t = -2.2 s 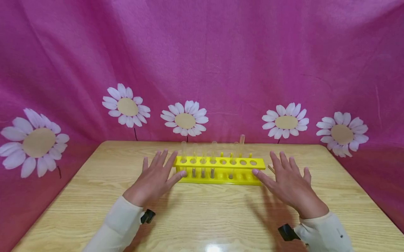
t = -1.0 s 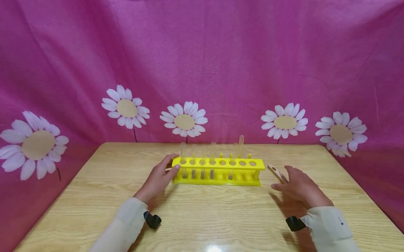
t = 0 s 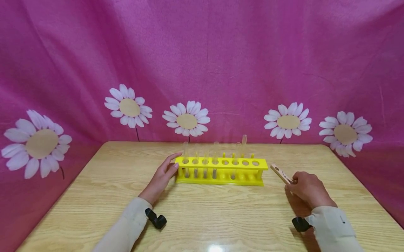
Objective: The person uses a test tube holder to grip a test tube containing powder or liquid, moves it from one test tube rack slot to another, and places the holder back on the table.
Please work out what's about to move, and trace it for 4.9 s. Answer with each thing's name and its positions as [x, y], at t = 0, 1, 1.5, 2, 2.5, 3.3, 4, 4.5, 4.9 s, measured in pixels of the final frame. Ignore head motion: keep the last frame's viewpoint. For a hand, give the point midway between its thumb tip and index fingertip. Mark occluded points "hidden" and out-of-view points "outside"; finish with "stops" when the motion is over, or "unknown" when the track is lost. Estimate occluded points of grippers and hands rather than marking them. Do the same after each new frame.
wooden test tube holder: [285, 177] [284, 177] [283, 177] [283, 177] [287, 169] [276, 147] [269, 141] [260, 142] [256, 143]
right hand: [287, 184] [289, 185] [288, 185] [289, 184] [290, 177] [276, 155] [272, 149] [264, 149] [262, 148]

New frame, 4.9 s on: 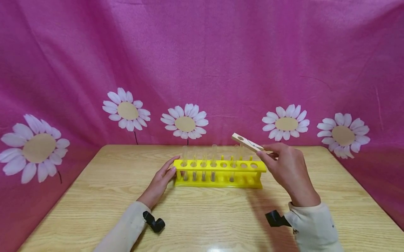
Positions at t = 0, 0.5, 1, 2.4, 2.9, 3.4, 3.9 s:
wooden test tube holder: [252, 146] [253, 145] [249, 149] [245, 161] stops
right hand: [260, 150] [259, 151] [257, 156] [253, 166] stops

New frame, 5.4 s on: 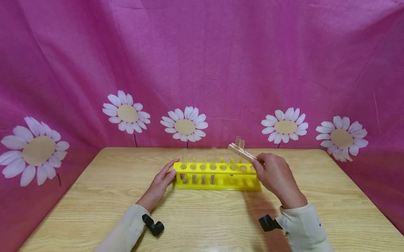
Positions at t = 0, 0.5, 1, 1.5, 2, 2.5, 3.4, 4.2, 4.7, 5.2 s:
wooden test tube holder: [246, 155] [247, 149] [246, 146] [240, 150] [237, 153] [234, 157] [234, 162] [234, 163] stops
glass test tube with powder: [235, 156] [237, 150] [234, 146] [228, 150] [226, 154] [224, 158] [224, 164] stops
right hand: [251, 161] [253, 157] [252, 153] [246, 157] [243, 160] [242, 163] [240, 167] [241, 169] [241, 171] [240, 174]

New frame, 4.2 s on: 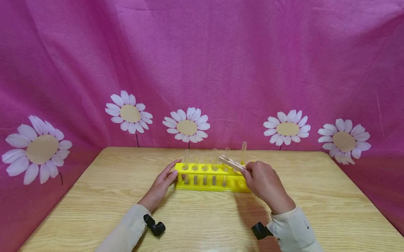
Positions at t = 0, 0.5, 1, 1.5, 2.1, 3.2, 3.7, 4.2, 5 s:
wooden test tube holder: [236, 165] [236, 166] [236, 167] [235, 166] [235, 165] [238, 155] [246, 151] [261, 148] [280, 149]
right hand: [243, 170] [243, 173] [242, 176] [242, 177] [242, 175] [243, 168] [249, 162] [263, 158] [285, 154]

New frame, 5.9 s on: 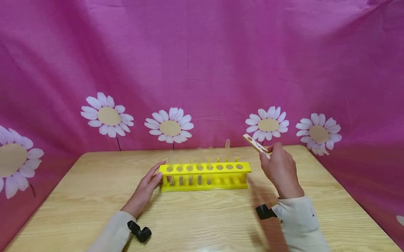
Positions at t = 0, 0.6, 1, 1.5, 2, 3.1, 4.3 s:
wooden test tube holder: [260, 148] [257, 151] [256, 151] [257, 154] [263, 165] [267, 176] [267, 176]
right hand: [265, 152] [263, 154] [261, 157] [261, 161] [266, 172] [272, 182] [272, 182]

